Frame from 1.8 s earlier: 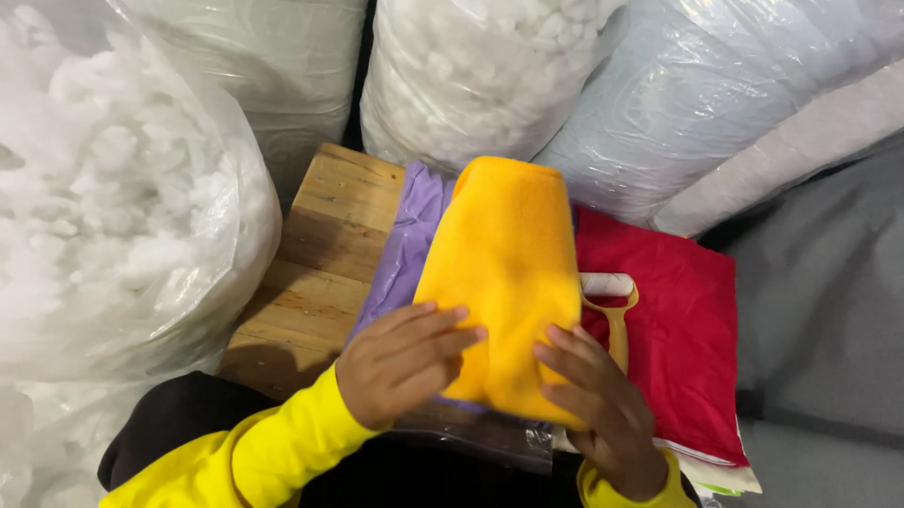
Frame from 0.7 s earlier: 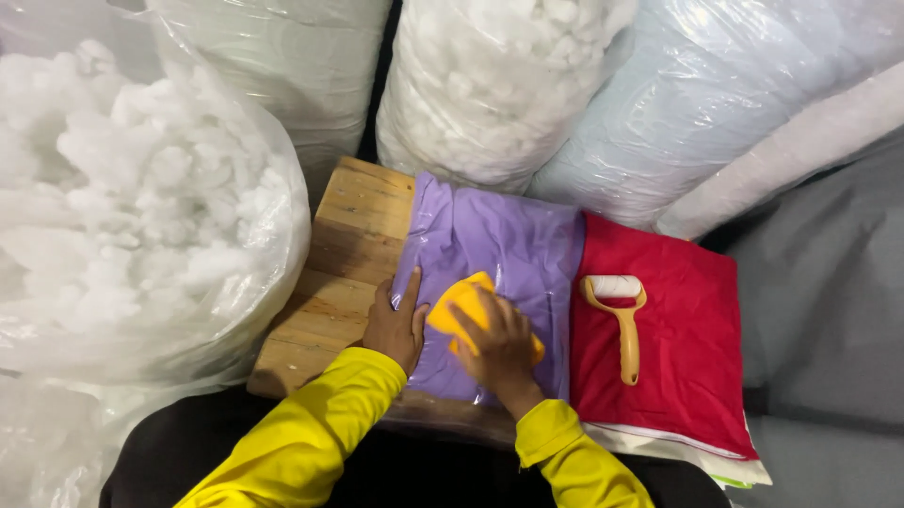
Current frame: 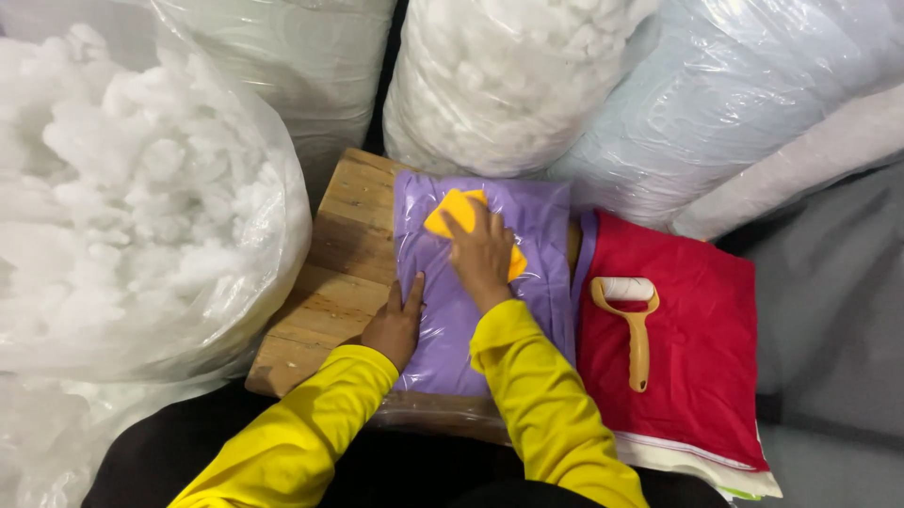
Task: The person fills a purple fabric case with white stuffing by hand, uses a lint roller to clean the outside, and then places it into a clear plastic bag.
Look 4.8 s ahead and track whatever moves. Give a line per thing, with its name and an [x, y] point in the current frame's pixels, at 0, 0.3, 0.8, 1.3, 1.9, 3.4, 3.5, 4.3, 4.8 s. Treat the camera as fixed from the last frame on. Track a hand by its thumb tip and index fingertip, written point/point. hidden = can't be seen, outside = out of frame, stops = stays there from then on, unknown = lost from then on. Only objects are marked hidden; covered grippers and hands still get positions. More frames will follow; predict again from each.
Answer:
yellow cleaning cloth: [472, 230] [540, 221] [453, 290] [572, 313] [511, 340] [440, 277] [436, 267] [547, 332] [584, 400]
purple fabric case in clear plastic bag: [482, 289] [482, 289] [482, 289] [482, 289] [482, 289] [482, 289] [482, 289] [488, 307] [485, 321]
left hand: [422, 309]/[420, 274] [425, 307]/[422, 273] [418, 310]/[418, 281] [422, 307]/[422, 273] [423, 320]/[407, 281] [419, 326]/[404, 286] [416, 326]/[399, 286] [440, 320]/[365, 269] [532, 400]/[541, 341]
right hand: [456, 236]/[442, 215] [527, 214]/[529, 192] [427, 297]/[427, 269] [563, 298]/[575, 281] [498, 330]/[498, 309] [423, 294]/[404, 270] [422, 277]/[404, 259] [540, 320]/[546, 291] [585, 347]/[547, 347]

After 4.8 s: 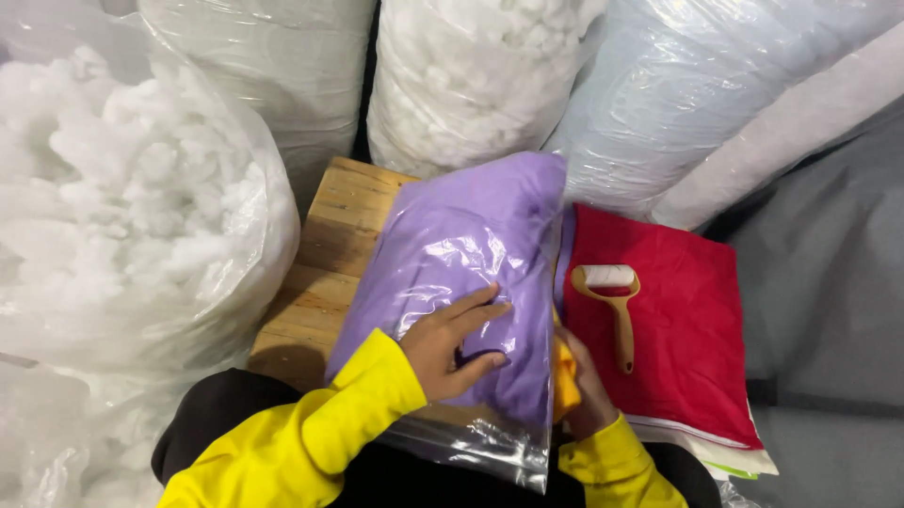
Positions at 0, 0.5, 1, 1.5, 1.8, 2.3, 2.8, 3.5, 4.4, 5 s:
yellow cleaning cloth: [564, 378] [550, 323] [453, 304] [475, 268] [420, 241] [528, 235] [421, 287] [549, 320] [502, 334] [554, 357]
left hand: [501, 361]/[509, 306] [380, 279]/[346, 248] [385, 289]/[375, 255] [390, 290]/[379, 254] [390, 296]/[378, 264] [390, 295]/[379, 260] [383, 294]/[375, 259] [386, 286]/[378, 255] [416, 317]/[392, 274] [393, 321]/[367, 296]
right hand: [562, 326]/[528, 329] [552, 310]/[581, 278] [435, 306]/[433, 278] [459, 270]/[469, 239] [404, 254]/[387, 231] [516, 222]/[520, 208] [393, 298]/[386, 270] [538, 307]/[549, 287] [488, 325]/[494, 301] [553, 345]/[560, 327]

